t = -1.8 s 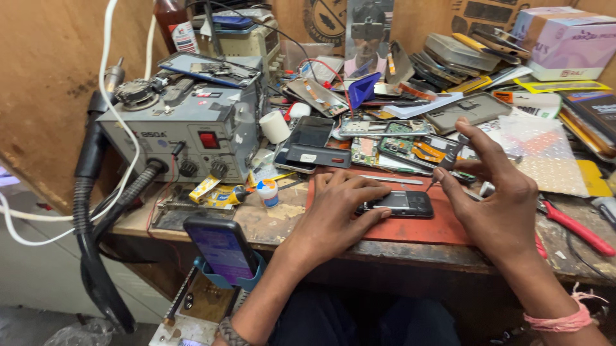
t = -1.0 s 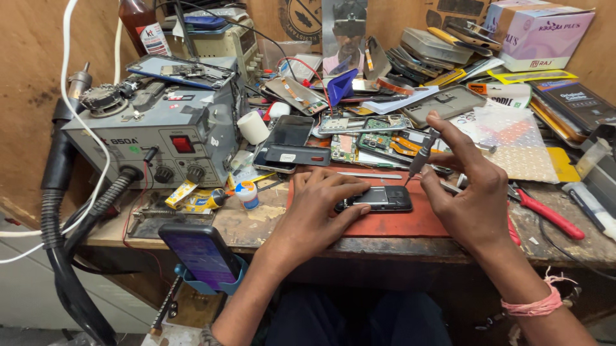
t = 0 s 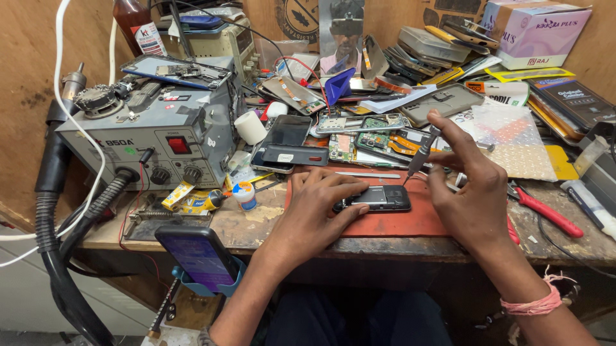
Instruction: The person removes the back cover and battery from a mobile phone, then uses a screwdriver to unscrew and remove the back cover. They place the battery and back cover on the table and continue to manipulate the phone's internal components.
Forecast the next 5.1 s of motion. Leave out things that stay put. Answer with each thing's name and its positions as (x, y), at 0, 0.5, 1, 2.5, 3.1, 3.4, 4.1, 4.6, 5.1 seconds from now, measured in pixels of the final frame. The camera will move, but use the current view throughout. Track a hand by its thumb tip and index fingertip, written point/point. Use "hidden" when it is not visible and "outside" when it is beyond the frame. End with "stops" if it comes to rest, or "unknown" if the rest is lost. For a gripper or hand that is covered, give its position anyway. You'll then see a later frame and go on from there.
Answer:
grey precision screwdriver: (420, 156) (420, 154) (420, 153) (430, 150) (419, 156) (410, 165) (444, 147) (446, 148) (451, 148)
left hand: (366, 211)/(364, 187) (366, 210)/(365, 186) (366, 210)/(364, 186) (365, 210)/(363, 186) (367, 211)/(361, 183) (366, 206)/(362, 189) (307, 188)/(310, 183) (358, 214)/(339, 183) (360, 221)/(342, 186)
right hand: (421, 169)/(433, 112) (414, 171)/(431, 114) (417, 168)/(432, 110) (422, 161)/(450, 111) (416, 170)/(446, 110) (404, 180)/(419, 125) (435, 152)/(468, 108) (436, 151)/(476, 109) (441, 150)/(483, 109)

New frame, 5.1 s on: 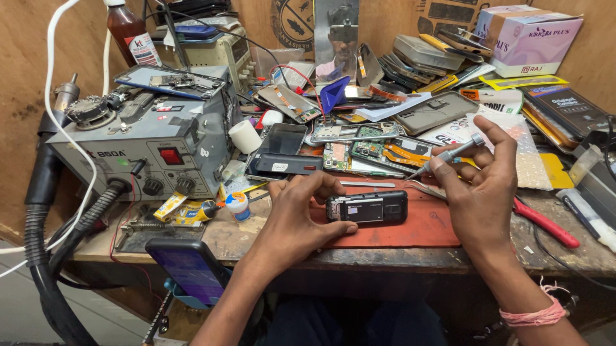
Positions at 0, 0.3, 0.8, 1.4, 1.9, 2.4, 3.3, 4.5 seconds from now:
black mobile phone: (367, 209) (368, 207) (367, 207) (366, 206) (367, 209) (366, 208) (374, 179) (366, 180)
grey precision screwdriver: (444, 159) (441, 159) (449, 157) (414, 166) (404, 170) (401, 169) hidden (393, 166)
black and white phone battery: (364, 210) (365, 209) (364, 207) (363, 206) (364, 208) (363, 208) (375, 188) (369, 191)
left hand: (356, 232)/(337, 196) (355, 232)/(340, 195) (334, 200)/(344, 191) (347, 210)/(345, 188) (327, 189)/(340, 186) (343, 204)/(341, 188) (379, 211)/(357, 189) (378, 226)/(368, 185)
right hand: (435, 160)/(474, 120) (434, 161)/(470, 121) (439, 160)/(478, 121) (408, 186)/(425, 131) (406, 192)/(403, 159) (403, 191)/(405, 154) (392, 178)/(374, 177) (385, 187)/(368, 177)

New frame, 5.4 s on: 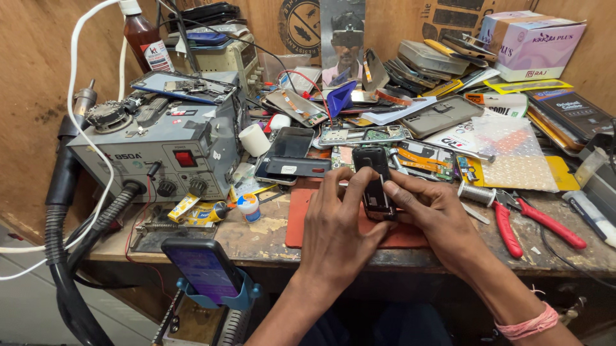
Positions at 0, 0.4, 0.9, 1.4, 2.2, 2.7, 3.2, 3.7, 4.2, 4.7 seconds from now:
black mobile phone: (374, 183) (373, 184) (380, 179) (391, 177) (392, 179) (393, 179) (390, 177) (387, 178) (388, 180) (395, 177)
black and white phone battery: (375, 192) (377, 196) (380, 192) (316, 156) (294, 204) (303, 209) (298, 208) stops
left hand: (388, 226)/(371, 172) (384, 224)/(373, 171) (383, 199)/(362, 176) (304, 153)/(303, 140) (292, 193)/(281, 187) (303, 175)/(288, 200) (334, 180)/(331, 172) (376, 196)/(370, 171) (371, 192)/(366, 173) (371, 194)/(373, 174)
right hand: (392, 189)/(376, 176) (389, 192)/(374, 176) (397, 183)/(381, 174) (408, 175)/(393, 171) (407, 174)/(392, 174) (409, 174)/(392, 174) (407, 173)/(394, 173) (405, 176)/(392, 171) (406, 176)/(391, 175) (414, 173)/(401, 167)

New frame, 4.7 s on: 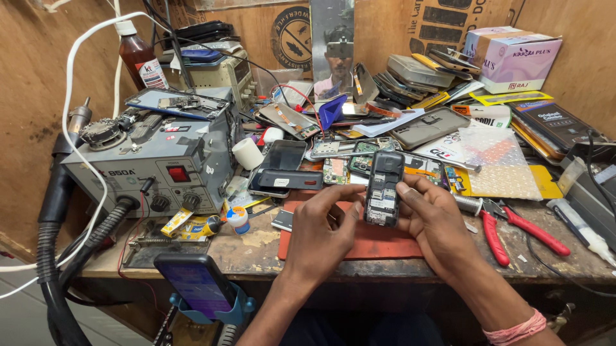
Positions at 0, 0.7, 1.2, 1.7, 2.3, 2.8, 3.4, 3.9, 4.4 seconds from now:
left hand: (360, 207)/(362, 187) (376, 224)/(374, 197) (354, 199)/(351, 170) (362, 203)/(357, 184) (366, 213)/(374, 194) (370, 222)/(375, 210) (367, 226)/(372, 215) (367, 224)/(370, 212) (363, 221)/(370, 211)
right hand: (402, 185)/(390, 180) (399, 186)/(388, 167) (379, 214)/(377, 179) (396, 185)/(401, 164) (384, 197)/(406, 148) (384, 199)/(401, 145) (381, 205)/(399, 144) (377, 209)/(395, 145) (374, 209)/(393, 144)

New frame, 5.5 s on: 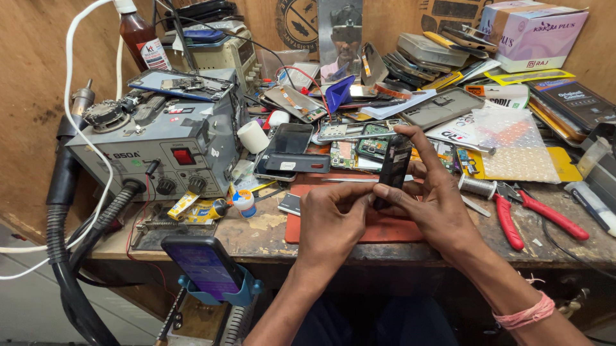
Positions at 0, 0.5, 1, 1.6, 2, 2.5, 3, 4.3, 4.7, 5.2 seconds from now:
black mobile phone: (393, 171) (393, 173) (392, 160) (393, 167) (390, 170) (392, 170) (389, 171) (389, 168) (387, 166) (379, 179)
left hand: (370, 195)/(376, 185) (370, 193)/(375, 179) (376, 189)/(379, 168) (388, 200)/(387, 169) (394, 205)/(384, 171) (395, 205)/(388, 172) (391, 204)/(391, 172) (391, 185)/(376, 142) (387, 179)/(383, 128) (383, 171)/(370, 129)
right hand: (377, 193)/(397, 127) (376, 192)/(395, 128) (397, 136)/(397, 118) (405, 129)/(380, 130) (394, 133)/(378, 133) (397, 133)/(383, 130) (393, 134)/(383, 132) (395, 134)/(386, 130) (394, 138)/(379, 135) (384, 144)/(373, 140)

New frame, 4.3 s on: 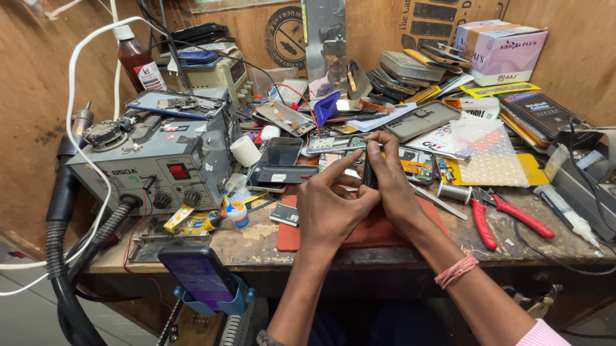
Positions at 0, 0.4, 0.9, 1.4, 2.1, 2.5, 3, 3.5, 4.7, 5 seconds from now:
black mobile phone: (370, 175) (368, 174) (361, 186) (358, 188) (355, 172) (354, 178) (352, 175) (349, 158) (373, 176) (376, 168)
left hand: (372, 190)/(357, 151) (368, 185)/(361, 138) (364, 178)/(350, 140) (351, 162)/(345, 143) (338, 154)/(339, 133) (336, 154)/(340, 131) (342, 155)/(335, 131) (347, 167)/(327, 127) (374, 182)/(381, 152) (382, 190)/(385, 152)
right hand: (374, 144)/(367, 140) (374, 147)/(361, 145) (365, 153)/(355, 150) (358, 162)/(347, 151) (345, 177)/(343, 134) (345, 173)/(348, 140) (346, 168)/(342, 138) (371, 149)/(359, 137) (385, 155)/(367, 147) (395, 154)/(373, 146)

